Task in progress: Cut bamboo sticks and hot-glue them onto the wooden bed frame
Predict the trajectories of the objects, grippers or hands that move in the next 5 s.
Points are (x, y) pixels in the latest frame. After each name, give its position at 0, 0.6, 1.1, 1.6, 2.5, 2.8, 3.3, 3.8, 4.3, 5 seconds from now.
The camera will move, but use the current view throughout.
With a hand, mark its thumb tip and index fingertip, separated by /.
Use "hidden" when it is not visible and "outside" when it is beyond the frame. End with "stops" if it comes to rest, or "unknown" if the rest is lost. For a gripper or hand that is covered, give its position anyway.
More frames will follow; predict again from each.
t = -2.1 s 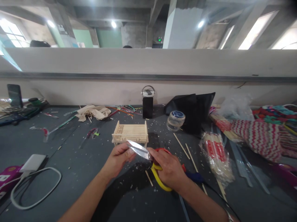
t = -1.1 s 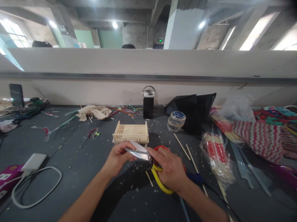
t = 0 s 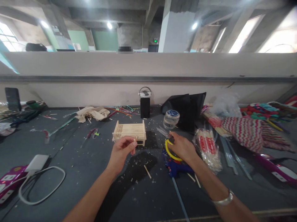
tiny bamboo stick piece: (135, 141) (142, 144) (141, 143) (140, 137) (141, 134) (141, 134) (142, 134) (142, 133) (142, 134) (137, 143)
left hand: (138, 143)/(136, 142) (142, 146)/(142, 147) (141, 145)/(142, 144) (140, 139)/(141, 136) (140, 137)/(140, 135) (140, 136)/(140, 135) (138, 135)/(138, 130) (139, 133)/(139, 134) (139, 133)/(140, 129) (139, 133)/(140, 136)
right hand: (171, 142)/(171, 133) (146, 149)/(142, 145) (145, 149)/(141, 142) (146, 139)/(142, 129) (143, 138)/(142, 139) (143, 138)/(143, 140) (142, 138)/(141, 139) (142, 138)/(141, 139) (140, 138)/(142, 139) (146, 137)/(142, 130)

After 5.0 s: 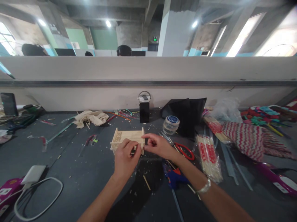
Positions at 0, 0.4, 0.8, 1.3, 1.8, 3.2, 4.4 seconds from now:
scissors with red and yellow handles: (174, 146) (174, 148) (175, 147) (184, 151) (162, 170) (166, 173) (167, 175)
tiny bamboo stick piece: (136, 155) (132, 163) (140, 158) (143, 158) (145, 162) hidden hidden
left hand: (138, 145)/(140, 147) (131, 157)/(132, 161) (141, 159)/(145, 158) (144, 157)/(147, 160) (145, 164)/(144, 170) (152, 169)/(150, 171) (151, 166)/(155, 166)
right hand: (145, 148)/(142, 140) (183, 158)/(178, 145) (183, 155)/(175, 141) (180, 156)/(178, 141) (160, 180)/(158, 164) (176, 179)/(159, 164) (175, 178)/(157, 163)

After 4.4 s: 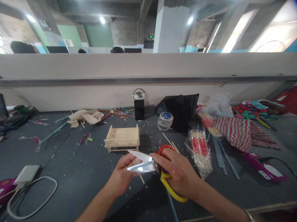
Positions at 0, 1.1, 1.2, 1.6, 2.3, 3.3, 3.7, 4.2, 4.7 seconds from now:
left hand: (141, 159)/(146, 160) (146, 162)/(137, 168) (145, 160)/(136, 169) (143, 155)/(137, 166) (144, 158)/(136, 168) stops
right hand: (166, 171)/(149, 157) (166, 170)/(151, 157) (166, 170)/(151, 157) (164, 170)/(148, 155) (165, 170)/(149, 157) (158, 169)/(147, 157) (161, 173)/(147, 159) (160, 172)/(148, 159) (164, 173)/(148, 159)

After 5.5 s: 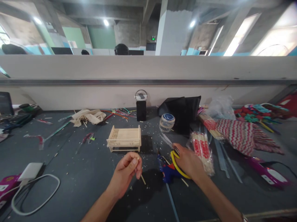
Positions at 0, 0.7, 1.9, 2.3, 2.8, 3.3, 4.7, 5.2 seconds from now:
tiny bamboo stick piece: (138, 159) (137, 156) (136, 141) stops
left hand: (137, 158)/(140, 163) (137, 157)/(137, 158) (135, 141)/(137, 141) (133, 141)/(138, 135) (134, 140)/(134, 142) stops
right hand: (176, 154)/(174, 146) (141, 162)/(136, 161) (136, 143)/(135, 144) stops

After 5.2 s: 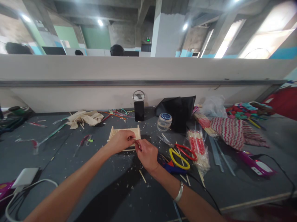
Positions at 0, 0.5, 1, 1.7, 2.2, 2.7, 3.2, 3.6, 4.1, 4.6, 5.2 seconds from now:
scissors with red and yellow handles: (175, 149) (175, 149) (175, 149) (175, 149) (175, 149) (175, 149) (175, 149) (175, 149) (175, 149) (176, 149) (183, 153)
tiny bamboo stick piece: (136, 140) (135, 140) (126, 136) (135, 139) (135, 138) (137, 150) (139, 163) (149, 168) (149, 164) (143, 151) (143, 142)
short bamboo stick: (142, 176) (142, 176) (142, 176) (142, 176) (142, 176) (141, 172) (144, 168) (149, 169) (150, 163) (144, 148) (144, 140)
left hand: (133, 140)/(134, 141) (132, 140)/(134, 141) (127, 141)/(129, 138) (134, 141)/(134, 142) (136, 141)/(134, 138) (137, 164)/(137, 168) (140, 165)/(142, 166) (151, 169)/(150, 173) (152, 166)/(152, 170) (146, 153)/(148, 156) (146, 145)/(147, 147)
right hand: (137, 143)/(136, 144) (139, 145)/(136, 143) (144, 147)/(141, 148) (137, 145)/(137, 145) (139, 145)/(137, 147) (142, 173)/(143, 175) (152, 171)/(151, 173) (155, 164)/(152, 166) (153, 160)/(151, 161) (178, 155)/(175, 147) (179, 156)/(176, 145)

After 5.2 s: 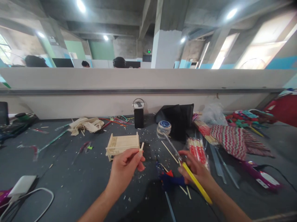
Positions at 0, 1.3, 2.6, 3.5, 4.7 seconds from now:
scissors with red and yellow handles: (181, 162) (161, 176) (172, 183) (162, 182) (173, 177)
tiny bamboo stick piece: (141, 150) hidden (147, 169) hidden (144, 166)
short bamboo stick: (142, 147) (151, 160) (148, 169) hidden (146, 168)
left hand: (143, 153)/(144, 155) (145, 168)/(152, 169) (149, 171)/(151, 173) (143, 176)/(143, 173) (145, 167)/(147, 173)
right hand: (178, 165)/(175, 153) (161, 182)/(152, 163) (172, 184)/(164, 172) (172, 192)/(153, 174) (164, 175)/(160, 165)

